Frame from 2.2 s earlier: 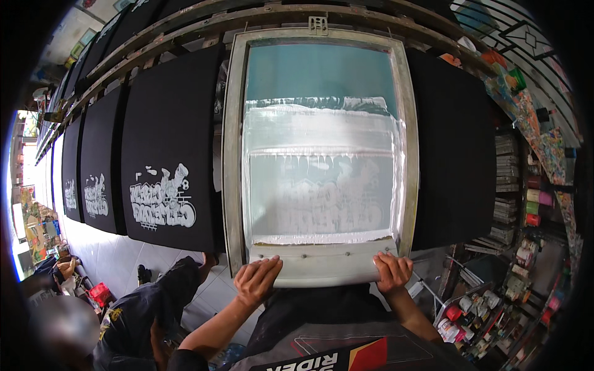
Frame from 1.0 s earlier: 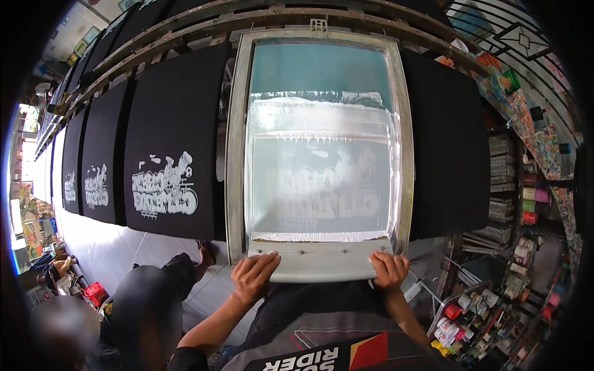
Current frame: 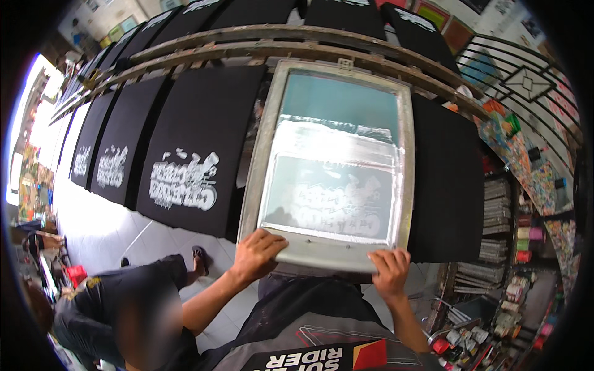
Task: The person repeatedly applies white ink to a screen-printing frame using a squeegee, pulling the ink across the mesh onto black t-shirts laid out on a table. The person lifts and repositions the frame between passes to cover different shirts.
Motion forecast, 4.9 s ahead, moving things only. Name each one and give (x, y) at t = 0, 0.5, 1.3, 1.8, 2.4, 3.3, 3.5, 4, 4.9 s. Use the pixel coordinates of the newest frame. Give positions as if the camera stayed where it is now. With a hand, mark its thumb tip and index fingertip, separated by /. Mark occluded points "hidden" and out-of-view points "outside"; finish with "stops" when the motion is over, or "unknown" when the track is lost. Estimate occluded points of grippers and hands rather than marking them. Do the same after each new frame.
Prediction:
screen-printing frame with teal mesh: (334, 162) (334, 162) (331, 167) (360, 175) (448, 210) (454, 186) (451, 185) (454, 190) (454, 190)
wide metal squeegee: (327, 254) (324, 264) (324, 259) (346, 272) (427, 289) (442, 266) (440, 266) (443, 263) (453, 252)
left hand: (273, 253)/(285, 241) (290, 277)/(289, 259) (247, 214)/(244, 231) (280, 230)/(270, 239) (398, 259)/(380, 263) (407, 237)/(393, 246) (402, 240)/(390, 250) (393, 240)/(383, 238) (425, 258)/(431, 244)
right hand: (377, 264)/(371, 253) (366, 285)/(365, 267) (416, 229)/(408, 232) (438, 238)/(426, 240) (484, 261)/(473, 265) (488, 232)/(480, 239) (485, 233)/(479, 241) (468, 262)/(477, 246) (474, 253)/(478, 246)

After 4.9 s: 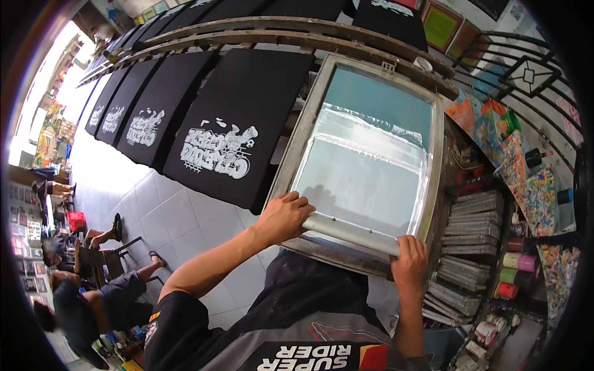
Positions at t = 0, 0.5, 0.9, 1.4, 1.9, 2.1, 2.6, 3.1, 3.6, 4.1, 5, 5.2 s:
wide metal squeegee: (349, 234) (356, 222) (375, 147) (349, 246) (341, 259) (346, 239) (376, 152) (350, 232) (341, 260) (361, 192) (340, 255) (350, 222)
left hand: (302, 227)/(310, 211) (303, 207)/(312, 197) (332, 138)/(333, 131) (298, 234)/(308, 223) (290, 249)/(301, 238) (297, 225)/(308, 218) (333, 144)/(327, 130) (298, 224)/(309, 209) (290, 250)/(301, 238) (314, 184)/(322, 172) (291, 242)/(302, 235) (302, 208)/(312, 200)
right hand: (397, 252)/(398, 241) (408, 236)/(407, 232) (416, 166)/(418, 160) (399, 258)/(395, 254) (390, 273)/(388, 268) (394, 254)/(392, 248) (414, 170)/(421, 162) (401, 248)/(397, 242) (392, 275)/(390, 267) (408, 211)/(406, 202) (386, 269)/(384, 264) (396, 240)/(393, 233)

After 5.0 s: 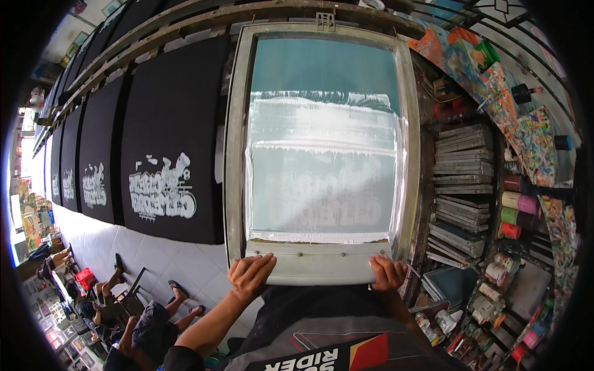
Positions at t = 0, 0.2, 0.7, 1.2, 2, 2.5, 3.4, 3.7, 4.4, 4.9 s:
screen-printing frame with teal mesh: (323, 142) (323, 142) (323, 142) (323, 142) (322, 145) (327, 139) (457, 148) (452, 113) (438, 34) outside
wide metal squeegee: (322, 264) (323, 226) (333, 149) (320, 263) (318, 257) (323, 258) (449, 249) (460, 214) (478, 106) (478, 26)
left hand: (267, 264)/(275, 258) (266, 228)/(273, 218) (275, 164)/(260, 145) (270, 274)/(277, 260) (224, 231)/(231, 243) (227, 214)/(232, 226) (428, 214)/(406, 220) (440, 175)/(416, 186) (444, 42)/(421, 61) outside/(429, 4)
right hand: (376, 263)/(373, 258) (382, 230)/(377, 223) (390, 169)/(397, 158) (370, 274)/(367, 259) (409, 224)/(405, 224) (422, 209)/(408, 210) (506, 215)/(495, 215) (513, 177)/(503, 176) (512, 80)/(505, 86) (500, 12)/(497, 22)

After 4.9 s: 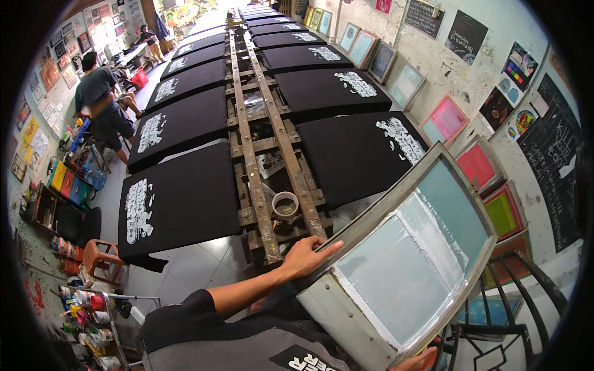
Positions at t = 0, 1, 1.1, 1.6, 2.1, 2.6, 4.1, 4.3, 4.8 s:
screen-printing frame with teal mesh: (410, 250) (491, 166) (494, 162) (484, 139) (457, 107) (427, 102) (403, 140) (402, 145) (401, 147)
wide metal squeegee: (345, 320) (485, 222) (490, 214) (496, 186) (480, 149) (463, 136) (441, 136) (440, 139) (445, 135)
left hand: (337, 246)/(321, 250) (467, 164)/(452, 180) (472, 158)/(458, 173) (476, 147)/(467, 161) (455, 126)/(449, 140) (450, 131)/(447, 146) (457, 171)/(460, 178) (456, 175)/(455, 182) (462, 181)/(461, 194)
right hand: (435, 348)/(426, 351) (525, 225)/(518, 237) (525, 216)/(518, 228) (518, 176)/(511, 184) (491, 130)/(486, 138) (452, 106)/(450, 114) (395, 103)/(393, 111) (395, 108)/(391, 115) (433, 119)/(426, 118)

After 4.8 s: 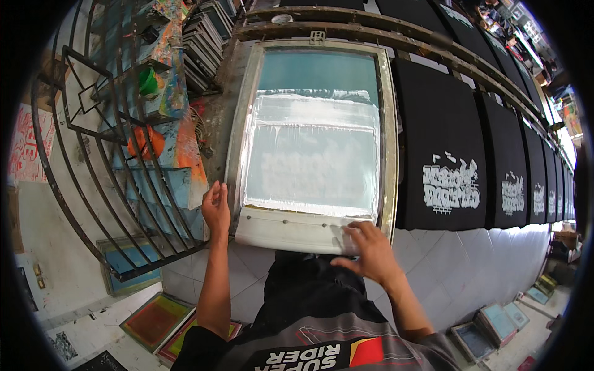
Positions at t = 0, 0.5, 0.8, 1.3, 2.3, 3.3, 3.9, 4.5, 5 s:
wide metal squeegee: (299, 232) (306, 219) (309, 215) (316, 136) (307, 238) (319, 139) (309, 237) (324, 130) (307, 244)
left hand: (223, 185)/(219, 182) (265, 227)/(268, 201) (262, 219)/(267, 204) (267, 135)/(271, 124) (261, 240)/(263, 227) (272, 134)/(277, 125) (266, 238)/(264, 225) (277, 130)/(278, 119) (261, 248)/(264, 234)
right hand: (347, 251)/(350, 223) (358, 236)/(353, 215) (360, 222)/(362, 216) (372, 143)/(372, 139) (365, 247)/(363, 238) (371, 146)/(371, 143) (369, 240)/(365, 235) (375, 136)/(377, 130) (363, 251)/(361, 245)

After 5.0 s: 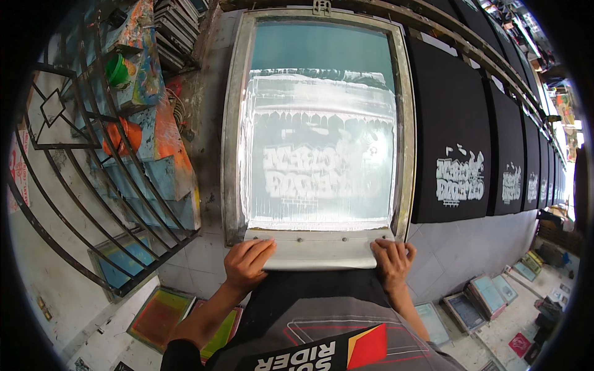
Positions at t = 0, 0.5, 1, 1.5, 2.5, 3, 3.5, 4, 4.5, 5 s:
screen-printing frame with teal mesh: (319, 122) (319, 122) (319, 122) (319, 122) (320, 123) (375, 131) (453, 166) (447, 141) stops
wide metal squeegee: (321, 250) (323, 150) (321, 205) (319, 242) (317, 241) (365, 257) (443, 259) (447, 237) (452, 230) (450, 230)
left hand: (272, 261)/(272, 245) (268, 160)/(275, 142) (262, 212)/(266, 198) (284, 259)/(277, 243) (222, 187)/(221, 214) (281, 216)/(278, 233) (404, 229)/(392, 237) (400, 207)/(382, 215) (409, 199)/(391, 206) (394, 198)/(380, 196)
right hand: (377, 251)/(375, 245) (381, 152)/(382, 149) (391, 208)/(382, 198) (366, 260)/(364, 239) (419, 186)/(407, 186) (458, 216)/(442, 217) (502, 229)/(490, 232) (498, 198)/(488, 203) (501, 196)/(491, 200) (486, 208)/(499, 197)

